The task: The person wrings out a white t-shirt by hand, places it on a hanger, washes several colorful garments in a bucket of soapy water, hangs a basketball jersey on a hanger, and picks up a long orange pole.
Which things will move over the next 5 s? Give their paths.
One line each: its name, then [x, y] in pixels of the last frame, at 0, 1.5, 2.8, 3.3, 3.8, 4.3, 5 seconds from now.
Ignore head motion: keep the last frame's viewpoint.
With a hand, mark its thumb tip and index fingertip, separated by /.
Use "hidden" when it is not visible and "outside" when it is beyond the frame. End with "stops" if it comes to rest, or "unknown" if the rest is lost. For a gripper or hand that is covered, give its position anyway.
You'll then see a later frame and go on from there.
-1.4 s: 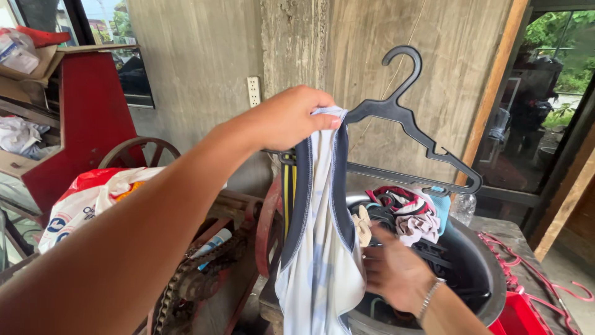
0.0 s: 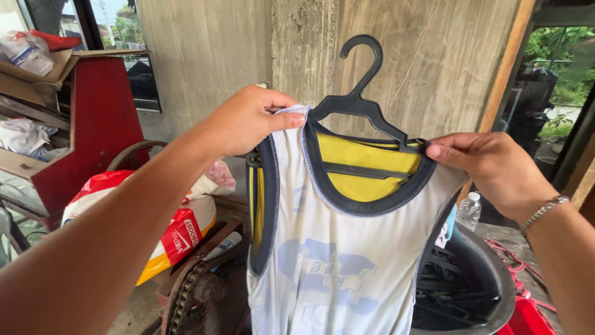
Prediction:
white and yellow basketball jersey: [344, 251] [569, 305] hidden hidden hidden hidden hidden
black plastic hanger: [353, 105] outside hidden hidden hidden hidden hidden
left hand: [302, 120]/[301, 117] [466, 147]/[449, 118] outside unknown
right hand: [430, 151]/[425, 153] outside unknown

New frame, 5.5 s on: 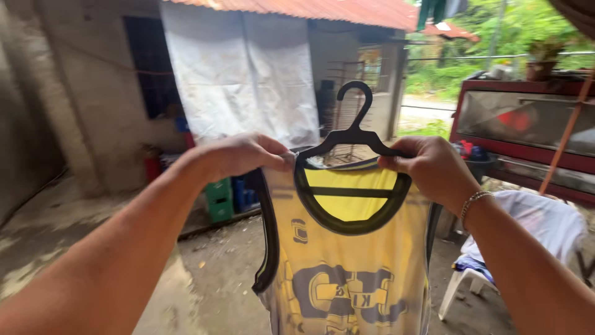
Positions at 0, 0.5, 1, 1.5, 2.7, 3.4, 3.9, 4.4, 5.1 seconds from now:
white and yellow basketball jersey: [349, 265] [422, 201] [486, 192] [536, 176] [548, 178] [547, 201] [538, 223] [540, 216] [539, 206]
black plastic hanger: [352, 136] [452, 118] [512, 132] [570, 123] [574, 142] [565, 166] hidden hidden hidden
left hand: [290, 165]/[294, 160] [404, 135]/[402, 130] [451, 151]/[452, 147] [510, 133]/[509, 134] [530, 148]/[528, 149] [531, 166]/[529, 167] [535, 188]/[530, 194] [535, 185]/[531, 187] [536, 176]/[532, 182]
right hand: [382, 157]/[385, 157] [471, 140]/[475, 141] [528, 148]/[535, 148] [583, 138]/[590, 139] [584, 154]/[592, 157] [576, 172]/[581, 176] [562, 197]/[567, 208] [561, 186]/[563, 192] [558, 176]/[558, 183]

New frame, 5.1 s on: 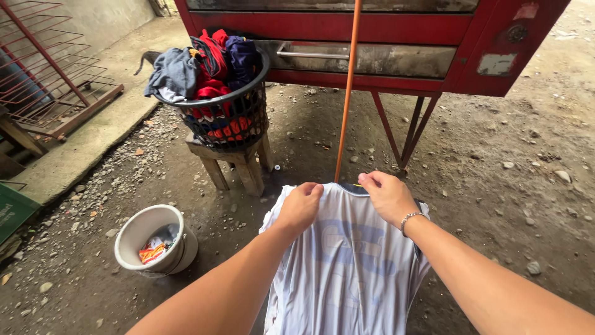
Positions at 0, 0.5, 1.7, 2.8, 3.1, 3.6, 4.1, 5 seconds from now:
white and yellow basketball jersey: [344, 261] [300, 207] stops
long orange pole: [349, 91] [349, 91] [349, 91] [349, 91] [349, 91] [349, 91] [349, 91] outside
left hand: [320, 187]/[318, 188] [312, 212]/[317, 216] [423, 232]/[427, 232] outside outside outside outside outside
right hand: [362, 177]/[365, 185] [367, 192]/[362, 204] [506, 207]/[479, 223] outside outside outside outside outside

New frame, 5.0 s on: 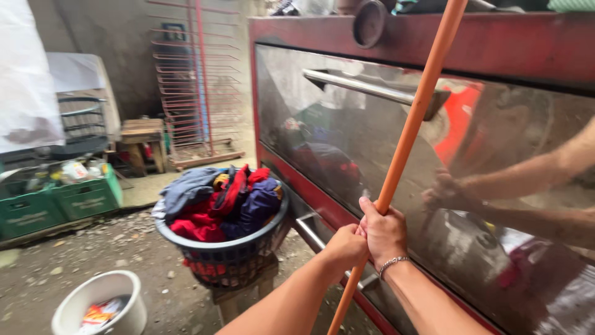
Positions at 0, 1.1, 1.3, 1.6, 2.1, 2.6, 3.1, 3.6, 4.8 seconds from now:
long orange pole: [398, 167] [155, 259] [179, 289] [182, 315] outside outside outside outside hidden
left hand: [373, 233]/[373, 239] outside outside outside outside outside unknown
right hand: [363, 197]/[367, 213] [84, 310]/[100, 332] outside outside outside outside outside unknown

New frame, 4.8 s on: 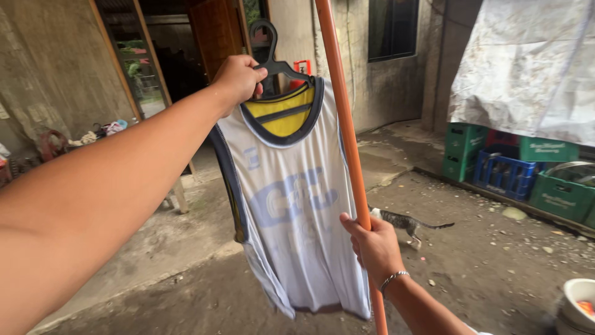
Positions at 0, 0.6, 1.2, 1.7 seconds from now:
white and yellow basketball jersey: [296, 200] [254, 186] [268, 156] [261, 147]
black plastic hanger: [272, 67] [243, 77] [246, 70] [248, 77]
long orange pole: [353, 163] [312, 133] [312, 116] [306, 98]
left hand: [266, 70]/[263, 77] [237, 79]/[236, 82] [244, 70]/[244, 73] [245, 77]/[244, 79]
right hand: [343, 215]/[354, 234] [312, 137]/[308, 145] [310, 111]/[306, 118] [303, 93]/[302, 100]

